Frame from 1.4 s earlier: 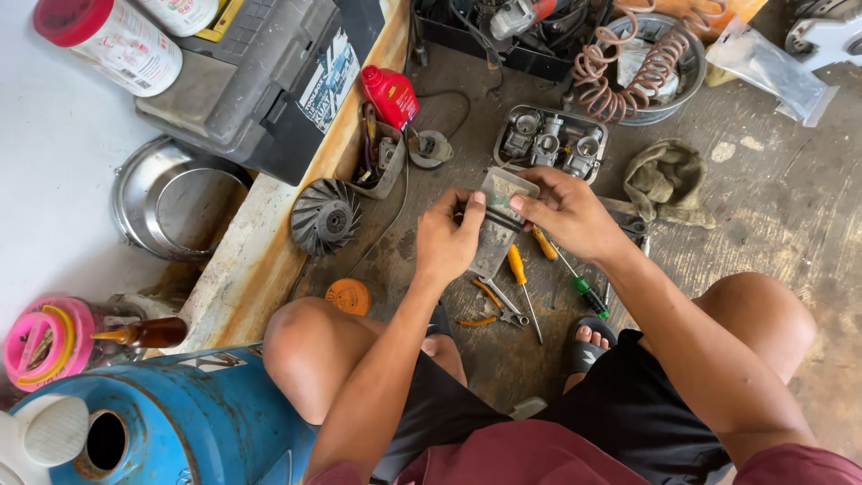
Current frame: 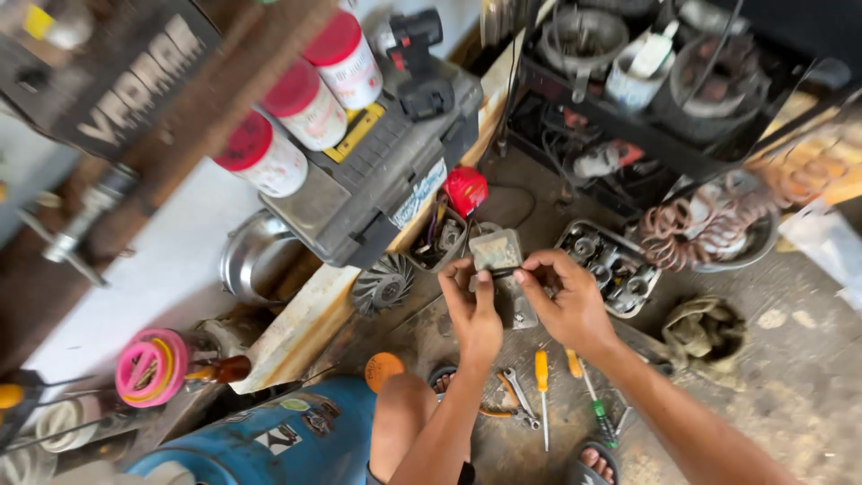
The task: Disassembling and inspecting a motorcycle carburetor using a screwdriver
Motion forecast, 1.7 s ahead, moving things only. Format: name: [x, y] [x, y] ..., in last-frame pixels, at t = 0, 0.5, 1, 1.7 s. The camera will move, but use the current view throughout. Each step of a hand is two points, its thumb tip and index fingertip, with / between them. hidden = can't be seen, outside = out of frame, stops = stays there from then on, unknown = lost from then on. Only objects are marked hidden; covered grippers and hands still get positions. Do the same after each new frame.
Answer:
small clear plastic hinged box: [501, 271] [474, 199] outside outside
left hand: [480, 273]/[468, 264] [448, 214]/[427, 208] outside outside
right hand: [521, 279]/[526, 270] [520, 199]/[535, 171] outside outside/[86, 42]

